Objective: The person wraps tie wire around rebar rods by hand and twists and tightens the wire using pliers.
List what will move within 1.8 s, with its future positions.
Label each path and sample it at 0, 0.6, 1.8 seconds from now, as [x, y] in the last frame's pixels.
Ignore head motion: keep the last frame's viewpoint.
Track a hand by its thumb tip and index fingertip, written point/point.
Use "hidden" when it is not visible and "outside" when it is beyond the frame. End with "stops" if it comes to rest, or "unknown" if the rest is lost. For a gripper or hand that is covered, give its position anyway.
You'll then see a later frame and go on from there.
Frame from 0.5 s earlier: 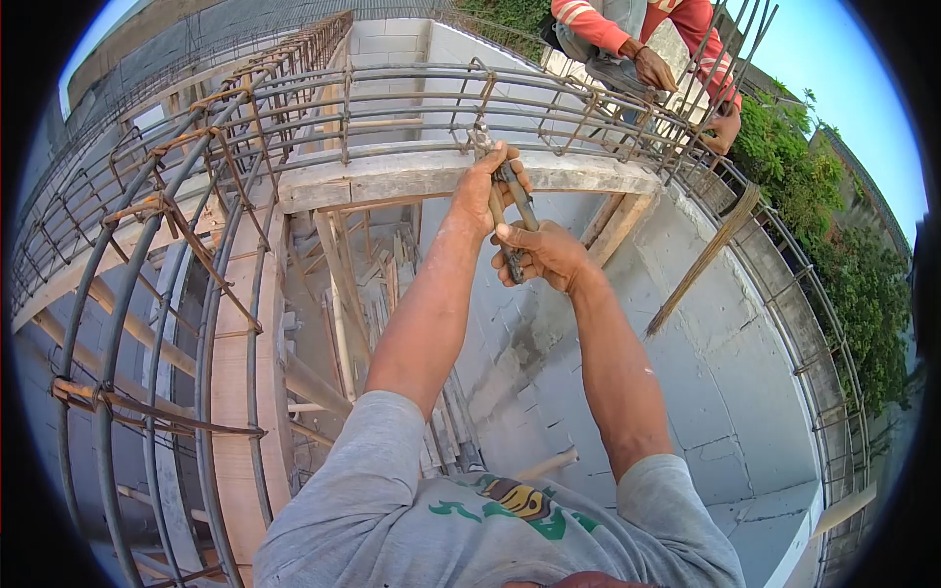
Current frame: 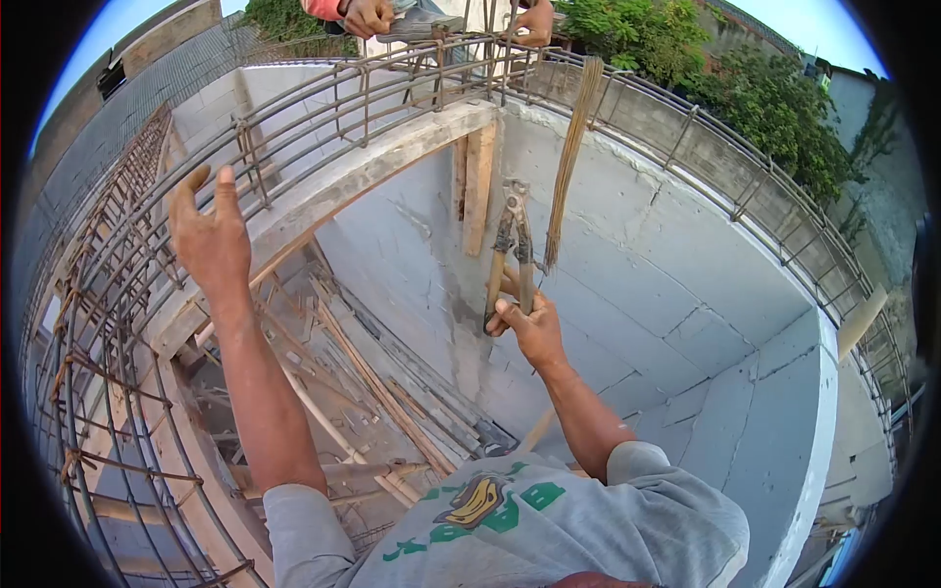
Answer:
metal pincer pliers: [512, 247] [658, 286] [716, 135]
left hand: [226, 168]/[204, 173] [256, 165]/[226, 169] [241, 169]/[213, 183]
right hand: [500, 300]/[502, 274] [653, 288]/[645, 259] [701, 123]/[722, 126]

